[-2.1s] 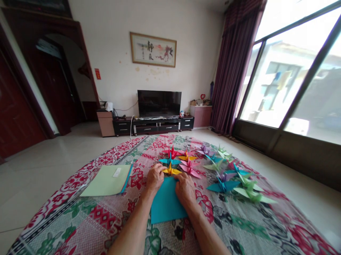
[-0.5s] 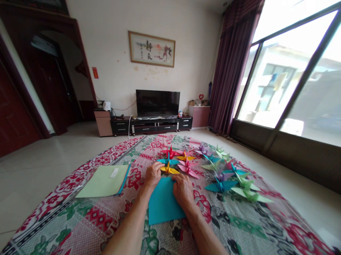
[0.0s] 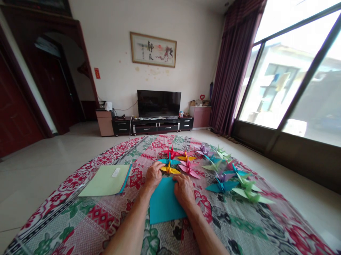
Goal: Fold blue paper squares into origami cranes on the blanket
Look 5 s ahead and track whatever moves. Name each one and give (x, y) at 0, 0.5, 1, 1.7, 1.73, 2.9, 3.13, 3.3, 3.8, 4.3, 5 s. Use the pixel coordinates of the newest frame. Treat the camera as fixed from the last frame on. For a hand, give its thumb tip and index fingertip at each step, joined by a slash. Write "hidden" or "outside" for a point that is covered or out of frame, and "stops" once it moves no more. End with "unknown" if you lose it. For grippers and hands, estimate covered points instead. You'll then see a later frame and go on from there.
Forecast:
blue paper square: (166, 200) (167, 199) (170, 208) (173, 208) (173, 209) (172, 197) (173, 196) (174, 195) (166, 207) (162, 183) (167, 185)
left hand: (158, 170)/(166, 164) (154, 173)/(154, 173) (160, 192)/(153, 188) (164, 190)/(161, 187) (164, 190)/(160, 186) (156, 191)/(157, 177) (155, 200)/(162, 185) (157, 201)/(163, 183) (151, 194)/(156, 188) (147, 182)/(146, 188) (153, 181)/(149, 191)
right hand: (178, 183)/(173, 180) (181, 182)/(176, 177) (180, 195)/(183, 186) (182, 194)/(179, 197) (182, 195)/(179, 199) (186, 193)/(182, 186) (187, 192)/(185, 177) (186, 192)/(188, 176) (187, 194)/(179, 188) (182, 192)/(181, 182) (180, 192)/(176, 191)

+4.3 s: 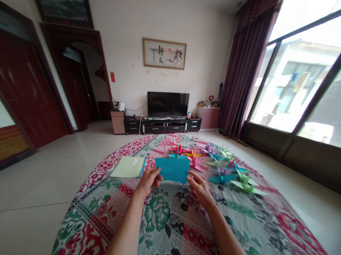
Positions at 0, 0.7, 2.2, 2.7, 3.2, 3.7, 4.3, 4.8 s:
blue paper square: (173, 170) (177, 172) (184, 169) (181, 176) (181, 182) (176, 174) (175, 187) (178, 182)
left hand: (162, 168)/(160, 173) (166, 168)/(163, 175) (179, 175)/(178, 170) (175, 176)/(175, 169) (174, 177)/(174, 175) (163, 170)/(164, 169) (156, 179)/(163, 177) (173, 183)/(171, 189)
right hand: (188, 178)/(187, 171) (186, 177)/(183, 177) (193, 180)/(193, 178) (197, 176)/(189, 171) (193, 179)/(188, 176) (190, 179)/(186, 175) (190, 197)/(181, 194) (189, 192)/(187, 194)

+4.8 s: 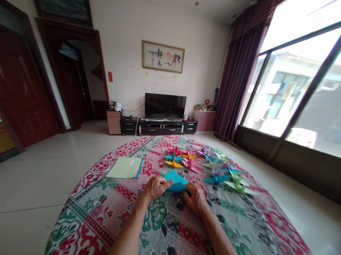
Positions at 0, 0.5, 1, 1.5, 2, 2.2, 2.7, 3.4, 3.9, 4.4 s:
left hand: (170, 183)/(167, 190) (168, 181)/(164, 186) (169, 183)/(169, 178) (166, 183)/(168, 178) (165, 183)/(168, 182) stops
right hand: (185, 192)/(183, 195) (187, 184)/(186, 178) (187, 184)/(186, 179) (187, 182)/(188, 178) (188, 183)/(187, 180) (188, 183)/(187, 180) (188, 184)/(188, 180) (188, 185)/(190, 182) (192, 185)/(192, 183) (192, 187)/(186, 184)

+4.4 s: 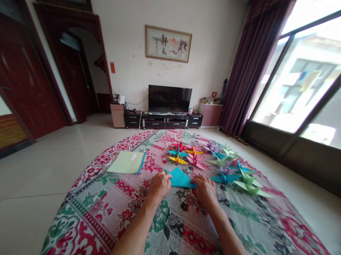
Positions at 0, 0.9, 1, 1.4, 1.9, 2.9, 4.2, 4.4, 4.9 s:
blue paper square: (180, 179) (176, 179) (176, 179) (177, 179) (178, 178) (179, 170) (181, 171) (181, 171) (184, 171)
left hand: (169, 180)/(172, 178) (169, 179)/(172, 178) (169, 179)/(172, 178) (168, 179)/(172, 178) (169, 179)/(172, 174) (169, 168)/(169, 171) stops
right hand: (198, 185)/(191, 182) (181, 173)/(184, 173) (180, 173)/(184, 174) (180, 173)/(184, 175) (181, 171)/(183, 175) (186, 167)/(185, 166) (187, 166)/(186, 166) (188, 166)/(187, 166) (191, 166)/(190, 165)

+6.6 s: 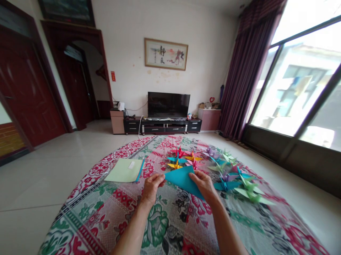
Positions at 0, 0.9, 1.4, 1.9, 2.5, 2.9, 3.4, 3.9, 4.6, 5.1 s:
blue paper square: (183, 179) (178, 180) (178, 181) (176, 188) (176, 189) (173, 186) (171, 177) (172, 176) (177, 184) (178, 186)
left hand: (164, 175)/(164, 178) (166, 176)/(166, 182) (156, 169)/(157, 168) (171, 177)/(170, 181) (171, 178)/(171, 181) (166, 176)/(165, 180) (159, 173)/(160, 175) (159, 172)/(160, 173) (170, 175)/(168, 179) (170, 178)/(169, 180)
right hand: (190, 174)/(189, 175) (186, 174)/(186, 174) (185, 175)/(185, 177) (177, 180)/(179, 184) (177, 179)/(180, 186) (180, 189)/(179, 187) (185, 180)/(185, 176) (187, 178)/(186, 173) (196, 187)/(192, 189) (198, 188)/(193, 184)

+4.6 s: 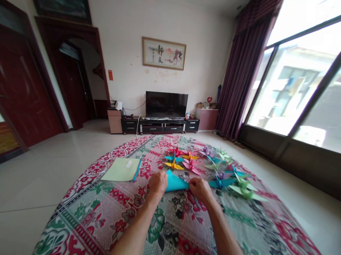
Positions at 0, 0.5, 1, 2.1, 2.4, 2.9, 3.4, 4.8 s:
left hand: (166, 174)/(165, 177) (167, 177)/(165, 178) (166, 177)/(165, 177) (165, 177)/(165, 176) (165, 177)/(165, 177) (174, 187)/(168, 175) (153, 195)/(156, 178) (167, 177)/(171, 171)
right hand: (192, 185)/(189, 187) (194, 186)/(190, 182) (181, 185)/(177, 184) (195, 184)/(194, 185) (188, 182)/(184, 178) (179, 185)/(176, 182) (179, 185)/(179, 178) (179, 182)/(180, 186)

